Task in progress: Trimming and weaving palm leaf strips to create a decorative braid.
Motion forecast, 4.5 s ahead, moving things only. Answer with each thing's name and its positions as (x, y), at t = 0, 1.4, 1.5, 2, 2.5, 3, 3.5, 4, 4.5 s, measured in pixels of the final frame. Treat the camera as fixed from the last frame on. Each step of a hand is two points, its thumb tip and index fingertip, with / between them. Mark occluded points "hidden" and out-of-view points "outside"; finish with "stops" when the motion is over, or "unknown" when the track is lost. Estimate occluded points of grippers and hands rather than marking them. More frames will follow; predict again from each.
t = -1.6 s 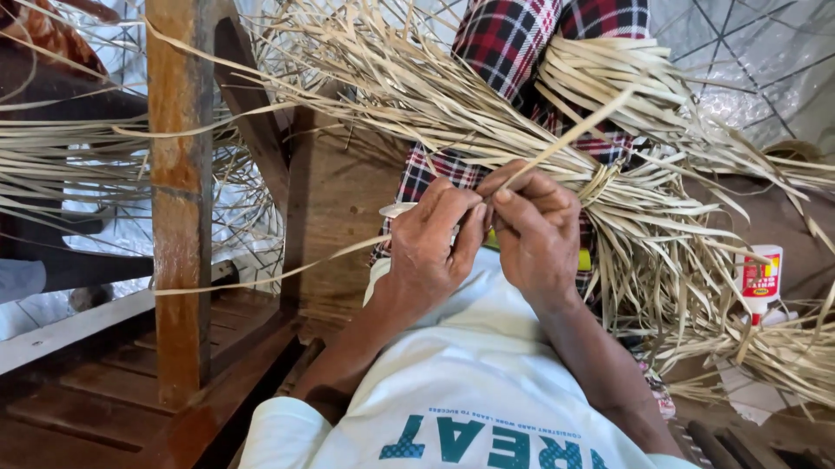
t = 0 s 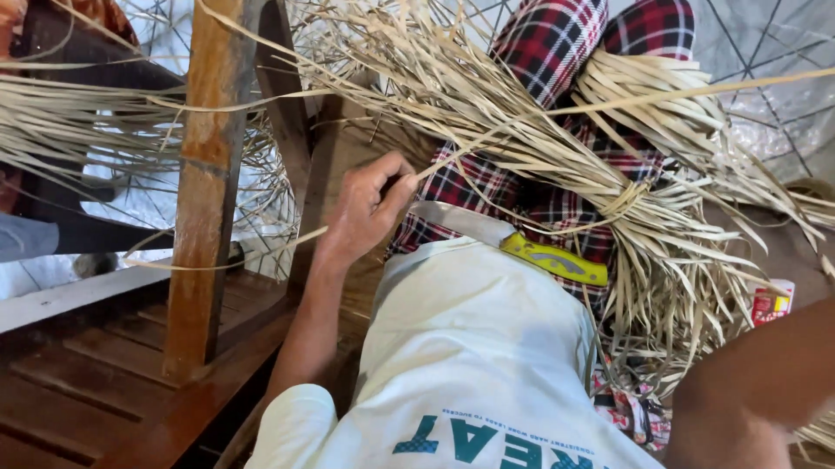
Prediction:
knife with yellow-green handle: (511, 242) (511, 212) (501, 212) (602, 171) (508, 211) (707, 262) (828, 282) (488, 208) (490, 200)
dried palm leaf strip: (437, 167) (441, 194) (465, 198) (456, 193) (492, 208) (456, 207) (397, 145) (467, 176) (464, 185)
left hand: (419, 176)/(417, 189) (449, 188)/(452, 196) (466, 194)/(466, 201) (447, 203)/(451, 206) (490, 212)/(486, 226) (417, 205)/(410, 214) (395, 150)/(396, 154) (459, 175)/(476, 173) (456, 185)/(461, 194)

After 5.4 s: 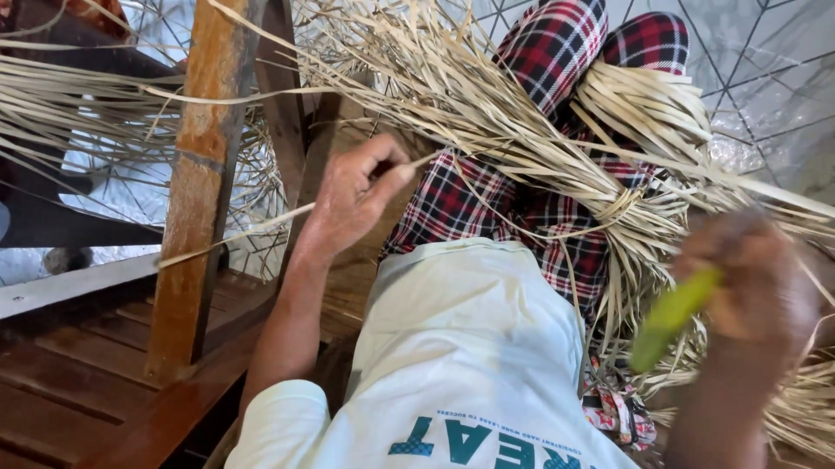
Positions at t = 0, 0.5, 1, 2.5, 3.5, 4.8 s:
knife with yellow-green handle: (711, 271) (484, 199) (535, 201) (538, 181) (733, 287) (511, 224)
dried palm leaf strip: (407, 167) (463, 194) (459, 209) (485, 171) (464, 183) (475, 218)
left hand: (406, 166)/(403, 180) (475, 192)/(470, 209) (438, 209)/(440, 222) (475, 150)/(512, 152) (183, 95)/(205, 98) (499, 214)/(502, 214)
right hand: (745, 257)/(733, 254) (471, 201)/(467, 188) (527, 201)/(523, 207) (522, 177)/(522, 174) (757, 263)/(743, 268) (508, 204)/(496, 212)

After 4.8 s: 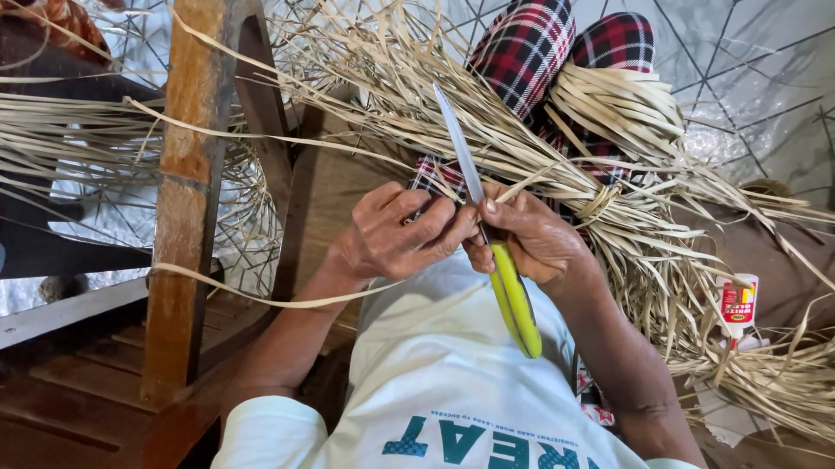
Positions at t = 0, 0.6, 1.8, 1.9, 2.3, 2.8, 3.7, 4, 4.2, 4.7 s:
knife with yellow-green handle: (488, 228) (512, 243) (506, 200) (529, 196) (517, 179) (481, 191) (588, 217) (520, 186) (500, 191) (556, 197)
dried palm leaf strip: (450, 224) (469, 248) (453, 200) (453, 194) (474, 185) (457, 192) (404, 143) (415, 181) (423, 191) (408, 164)
left hand: (469, 220)/(473, 219) (470, 249)/(467, 259) (486, 201)/(477, 212) (473, 194)/(466, 203) (458, 178)/(455, 188) (447, 182)/(443, 191) (131, 108)/(172, 100) (442, 195)/(458, 155) (430, 185)/(451, 166) (304, 141)/(343, 132)
right hand: (484, 208)/(473, 216) (506, 225)/(500, 238) (502, 200)/(493, 196) (522, 189)/(518, 187) (502, 189)/(514, 180) (475, 193)/(477, 192) (575, 204)/(580, 210) (505, 187)/(509, 186) (483, 194)/(490, 194) (545, 195)/(545, 207)

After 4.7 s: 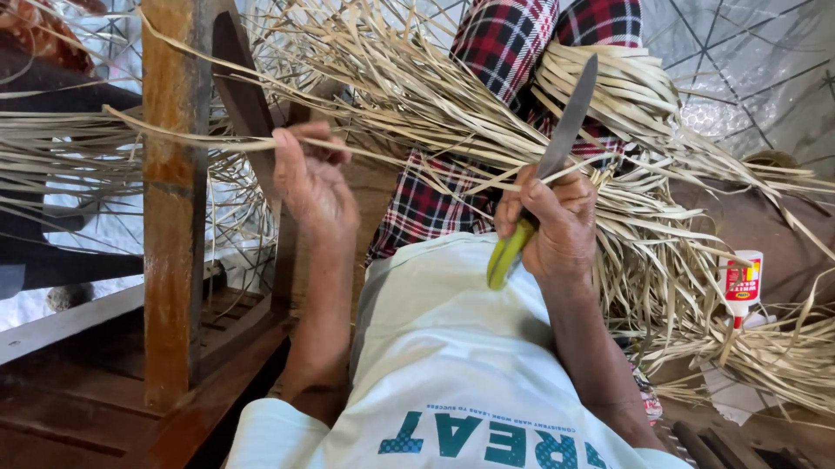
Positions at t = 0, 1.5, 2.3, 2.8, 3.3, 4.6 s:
knife with yellow-green handle: (539, 185) (496, 163) (462, 254) (522, 195) (519, 181) (453, 187)
dried palm leaf strip: (385, 159) (376, 142) (393, 144) (354, 109) (405, 144) (415, 165)
left hand: (277, 142)/(317, 130) (376, 117)/(403, 100) (395, 103)/(422, 112) (319, 101)/(336, 62) (389, 137)/(398, 111) (417, 125)/(440, 131)
right hand: (526, 183)/(529, 196) (461, 185)/(494, 169) (427, 253)/(457, 268) (493, 204)/(517, 189) (513, 174)/(522, 153) (429, 194)/(459, 180)

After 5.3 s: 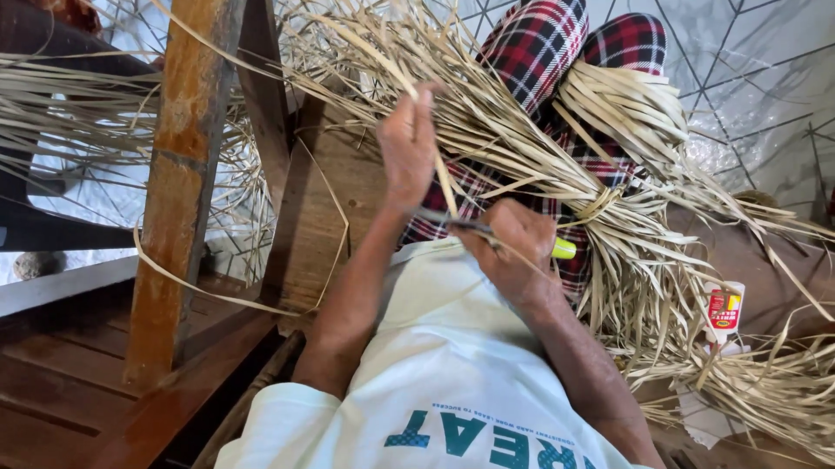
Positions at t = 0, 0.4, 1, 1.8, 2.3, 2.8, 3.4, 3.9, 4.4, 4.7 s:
knife with yellow-green handle: (493, 234) (544, 284) (546, 199) (574, 225) (533, 213) (605, 219) (590, 206) (637, 231) (562, 216) (671, 235)
dried palm leaf strip: (437, 156) (365, 116) (420, 196) (381, 152) (425, 194) (476, 213) (475, 202) (480, 208) (522, 221) (470, 189)
left hand: (419, 100)/(438, 90) (344, 67)/(353, 52) (514, 216)/(528, 214) (411, 143)/(429, 146) (494, 193)/(505, 197) (505, 215)/(502, 215) (467, 201)/(464, 210) (473, 208)/(471, 206) (533, 221)/(536, 221) (455, 188)/(455, 190)
right hand: (453, 224)/(483, 241) (514, 267)/(516, 269) (516, 213)/(526, 207) (554, 238)/(558, 240) (509, 229)/(527, 212) (599, 215)/(595, 230) (596, 207)/(591, 204) (625, 227)/(634, 218) (556, 219)/(564, 210) (695, 201)/(678, 216)

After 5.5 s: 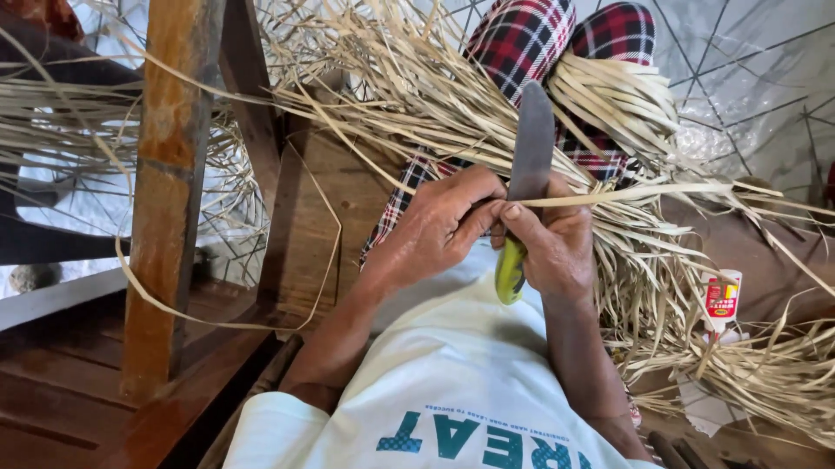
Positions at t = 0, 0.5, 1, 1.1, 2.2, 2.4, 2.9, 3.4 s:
knife with yellow-green handle: (524, 198) (555, 202) (565, 193) (536, 197) (529, 206) (554, 199) (655, 256) (470, 242)
dried palm leaf strip: (489, 205) (457, 187) (450, 191) (465, 199) (487, 212) (457, 212) (264, 143) (372, 122)
left hand: (504, 204)/(504, 211) (414, 182)/(421, 188) (338, 129)/(358, 104) (477, 188)/(499, 167) (498, 212)/(508, 214) (457, 214)/(460, 216) (266, 142)/(273, 152) (364, 134)/(378, 129)
right hand: (504, 208)/(513, 200) (545, 201)/(544, 204) (548, 195)/(552, 200) (517, 202)/(522, 204) (506, 209)/(515, 206) (535, 206)/(542, 205) (685, 213)/(665, 228) (441, 247)/(460, 240)

